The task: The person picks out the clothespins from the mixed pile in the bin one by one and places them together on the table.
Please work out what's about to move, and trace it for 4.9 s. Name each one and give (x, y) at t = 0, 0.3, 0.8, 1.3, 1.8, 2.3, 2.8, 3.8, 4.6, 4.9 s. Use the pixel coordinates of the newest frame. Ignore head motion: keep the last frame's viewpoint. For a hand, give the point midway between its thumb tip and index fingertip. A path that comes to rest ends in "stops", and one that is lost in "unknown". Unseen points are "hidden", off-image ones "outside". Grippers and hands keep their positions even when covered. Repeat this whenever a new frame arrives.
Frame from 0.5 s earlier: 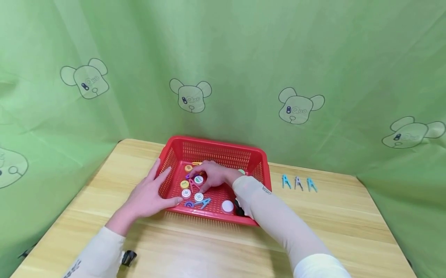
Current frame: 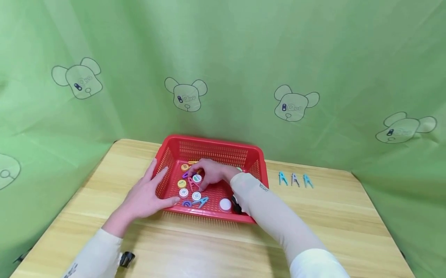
pink clothespin: (192, 184) (193, 182) (194, 174) (203, 169) (211, 163) (224, 156) (237, 157) (262, 166) (280, 178) (284, 185)
right hand: (205, 183) (205, 180) (207, 173) (215, 168) (223, 163) (237, 157) (250, 158) (275, 167) (292, 181) (296, 187)

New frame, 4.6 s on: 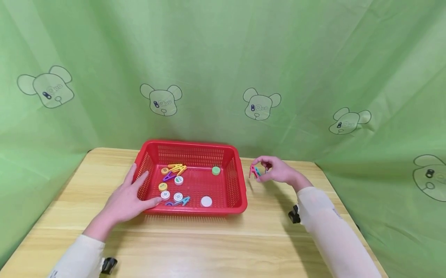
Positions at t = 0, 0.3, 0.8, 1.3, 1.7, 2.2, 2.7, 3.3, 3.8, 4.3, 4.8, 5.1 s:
pink clothespin: (253, 171) (257, 177) (261, 184) (261, 187) stops
right hand: (264, 173) (268, 179) (273, 184) (272, 187) (272, 189) (272, 180) (264, 170) (247, 158) (232, 157) (215, 158) (198, 170) (196, 177)

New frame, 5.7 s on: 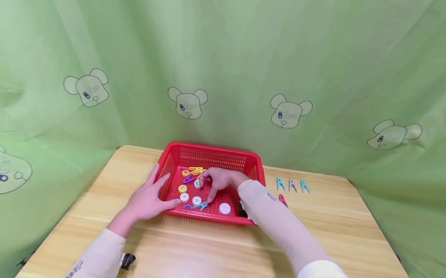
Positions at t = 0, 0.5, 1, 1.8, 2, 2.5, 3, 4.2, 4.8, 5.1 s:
right hand: (214, 192) (216, 194) (214, 192) (211, 192) (209, 193) (211, 198) (213, 202) (211, 203) (210, 203) (210, 199)

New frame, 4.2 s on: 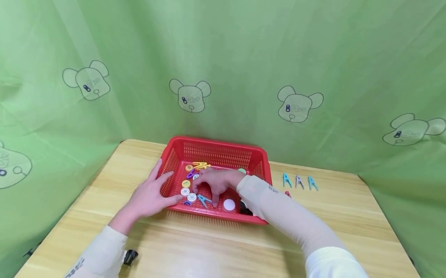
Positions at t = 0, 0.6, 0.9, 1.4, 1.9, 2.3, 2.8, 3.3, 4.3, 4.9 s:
light blue clothespin: (204, 200) (204, 199) (203, 196) (202, 186) (207, 176) (220, 167) (239, 167) (258, 170) (289, 182) (301, 191)
right hand: (214, 200) (213, 200) (213, 196) (213, 186) (218, 175) (232, 168) (250, 168) (269, 171) (300, 183) (312, 191)

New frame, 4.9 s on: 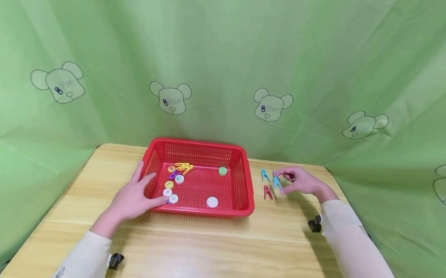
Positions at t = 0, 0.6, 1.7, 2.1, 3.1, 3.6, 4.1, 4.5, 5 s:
light blue clothespin: (277, 183) (281, 189) (280, 192) stops
right hand: (287, 183) (290, 189) (290, 192) (290, 192) (282, 169) (269, 158) (250, 149) (234, 145) (217, 141)

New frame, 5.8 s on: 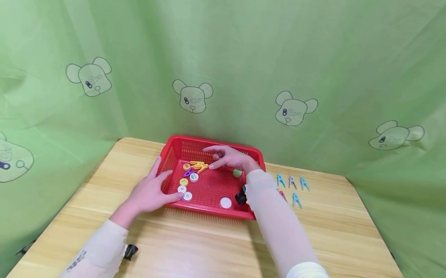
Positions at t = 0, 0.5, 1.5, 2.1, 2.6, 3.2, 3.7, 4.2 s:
right hand: (218, 158) (217, 169) (218, 173) (217, 173) (214, 172) (210, 171) stops

